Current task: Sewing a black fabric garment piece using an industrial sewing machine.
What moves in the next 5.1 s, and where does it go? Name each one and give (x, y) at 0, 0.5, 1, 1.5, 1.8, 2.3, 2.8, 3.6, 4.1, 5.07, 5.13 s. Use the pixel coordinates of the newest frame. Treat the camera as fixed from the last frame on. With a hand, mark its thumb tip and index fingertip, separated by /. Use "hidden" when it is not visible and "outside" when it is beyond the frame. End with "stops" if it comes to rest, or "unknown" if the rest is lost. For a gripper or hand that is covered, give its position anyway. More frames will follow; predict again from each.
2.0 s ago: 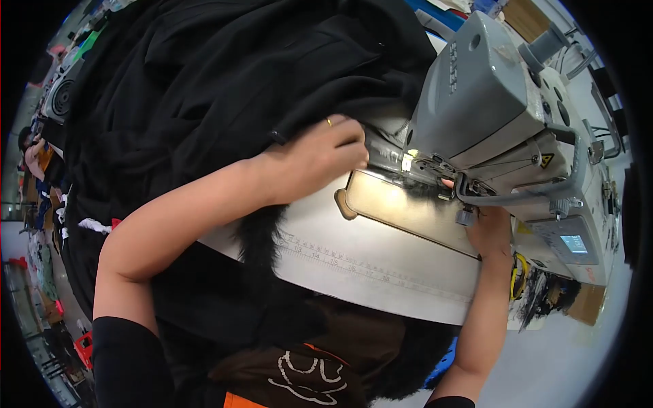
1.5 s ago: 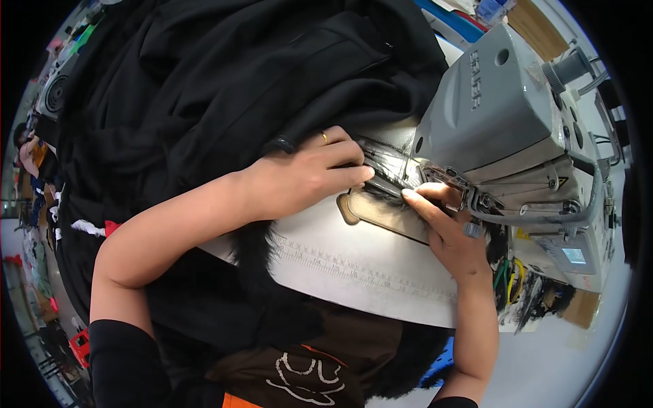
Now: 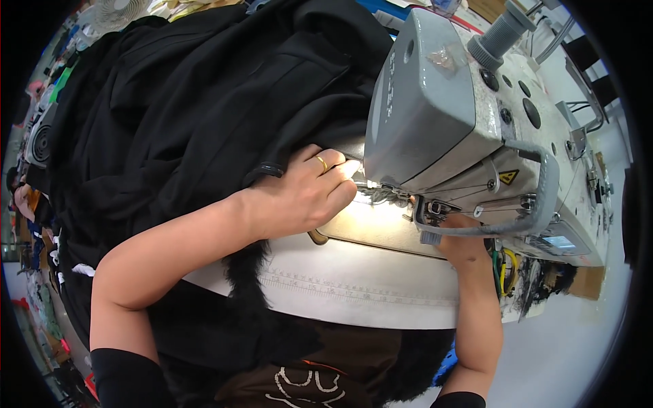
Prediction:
black garment with fur trim: (276, 110) (276, 109) (276, 103) (278, 103) (271, 102) (267, 115) (270, 105) (277, 101) (274, 99) (268, 95) (266, 97)
left hand: (326, 194)/(331, 189) (331, 194)/(334, 189) (330, 189)/(330, 184) (331, 184)/(337, 175) (332, 172)/(333, 167) (318, 210)/(331, 200) (325, 200)/(329, 191) (328, 192)/(333, 190) (329, 187)/(339, 182) (325, 175)/(339, 165) (325, 175)/(335, 161)
right hand: (428, 224)/(425, 216) (424, 209)/(430, 206) (426, 205)/(424, 187) (427, 202)/(428, 186) (434, 201)/(424, 185) (395, 227)/(382, 207) (429, 219)/(411, 199) (436, 203)/(436, 200) (439, 210)/(440, 211) (435, 210)/(429, 192) (437, 207)/(427, 187)

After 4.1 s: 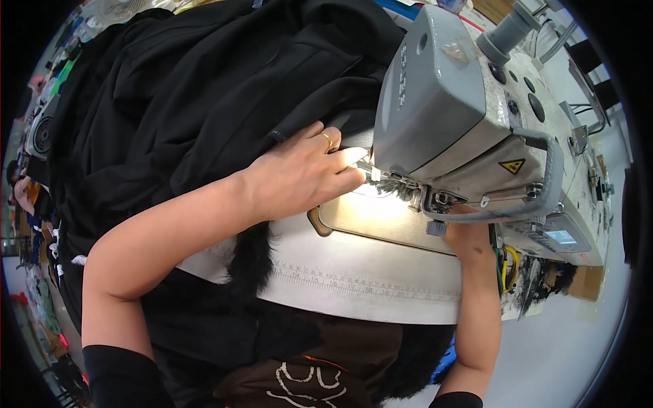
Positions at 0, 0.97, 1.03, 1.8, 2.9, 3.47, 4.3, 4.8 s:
black garment with fur trim: (281, 92) (275, 88) (272, 90) (271, 97) (279, 92) (279, 90) (268, 98) (264, 96)
left hand: (334, 180)/(345, 175) (331, 168)/(345, 158) (331, 168)/(342, 154) (330, 191)/(339, 181) (340, 181)/(351, 175) (342, 184)/(348, 176) (342, 195)/(351, 184) (334, 186)/(343, 175)
right hand: (443, 207)/(444, 208) (438, 207)/(432, 189) (440, 204)/(430, 184) (418, 212)/(400, 201) (436, 208)/(425, 195) (436, 207)/(428, 192) (438, 211)/(437, 199) (430, 217)/(408, 195)

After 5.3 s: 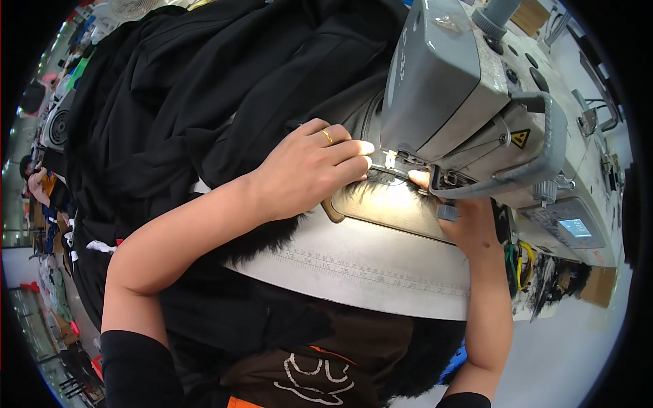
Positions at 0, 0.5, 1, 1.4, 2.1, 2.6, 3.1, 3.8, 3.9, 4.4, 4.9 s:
left hand: (346, 177)/(355, 168) (349, 178)/(357, 173) (360, 176)/(369, 170) (360, 172)/(370, 166) (359, 168)/(366, 161) (353, 178)/(359, 169) (339, 167)/(354, 155) (345, 172)/(350, 166) (345, 172)/(347, 166) (345, 167)/(347, 163) (345, 158)/(345, 159)
right hand: (428, 200)/(434, 195) (444, 197)/(443, 189) (459, 193)/(468, 186) (458, 188)/(467, 186) (459, 194)/(458, 184) (459, 204)/(460, 193) (440, 200)/(419, 185) (456, 197)/(456, 189) (458, 197)/(460, 195) (461, 191)/(472, 186) (461, 187)/(470, 184)

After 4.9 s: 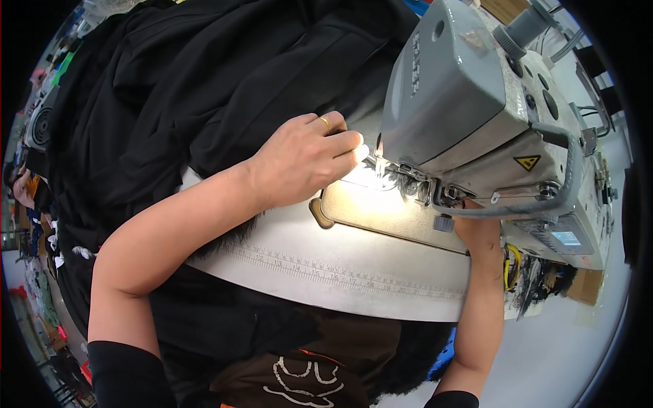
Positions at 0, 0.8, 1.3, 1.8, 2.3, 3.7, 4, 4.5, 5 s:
black garment with fur trim: (281, 80) (274, 85) (275, 88) (280, 85) (285, 85) (283, 93) (289, 90) stops
left hand: (334, 161)/(334, 161) (342, 183)/(355, 172) (334, 183)/(354, 171) (337, 175)/(352, 169) (340, 171)/(343, 170) (332, 176)/(346, 162) (337, 177)/(347, 165) (338, 169)/(347, 158) (352, 166)/(360, 154)
right hand: (450, 190)/(458, 187) (434, 210)/(429, 192) (435, 214)/(411, 193) (428, 202)/(425, 191) (440, 201)/(430, 182) (430, 200)/(428, 193) (441, 203)/(431, 183) (441, 200)/(443, 183) (447, 199)/(447, 187)

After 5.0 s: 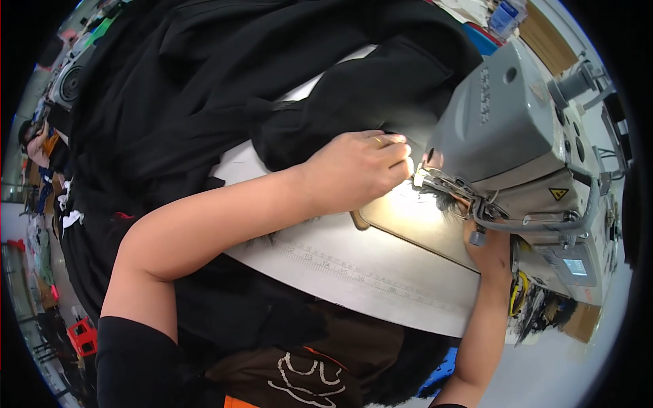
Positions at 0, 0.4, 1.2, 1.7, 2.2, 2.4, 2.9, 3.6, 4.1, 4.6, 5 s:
left hand: (389, 174)/(398, 164) (375, 203)/(382, 191) (374, 183)/(387, 178) (377, 180)/(387, 176) (378, 178)/(387, 174) (377, 175)/(388, 170) (379, 171)/(393, 165) (369, 192)/(387, 182) (374, 181)/(387, 175) (376, 173)/(388, 169) (378, 173)/(390, 167)
right hand: (467, 220)/(468, 208) (436, 211)/(435, 196) (458, 219)/(459, 208) (466, 224)/(468, 221) (469, 215)/(480, 199) (469, 217)/(479, 203) (473, 222)/(474, 207) (453, 227)/(435, 207) (453, 216)/(452, 208) (457, 213)/(456, 207) (461, 218)/(458, 202)

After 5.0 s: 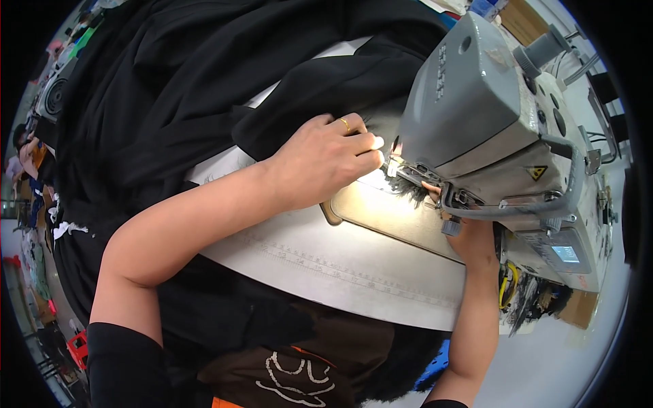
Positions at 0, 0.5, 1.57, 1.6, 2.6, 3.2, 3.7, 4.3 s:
black garment with fur trim: (314, 82) (315, 82) (309, 93) (308, 93) (315, 88) (293, 62) (287, 63) (316, 91)
left hand: (353, 167)/(364, 160) (353, 163)/(366, 157) (350, 185)/(366, 175) (351, 186)/(367, 177) (345, 178)/(357, 170) (371, 175)/(373, 164) (370, 176)/(375, 163) (351, 176)/(362, 167)
right hand: (445, 208)/(441, 193) (444, 201)/(442, 191) (430, 217)/(409, 199) (430, 217)/(408, 199) (434, 215)/(430, 205) (462, 214)/(449, 195) (463, 213)/(454, 197) (417, 202)/(415, 188)

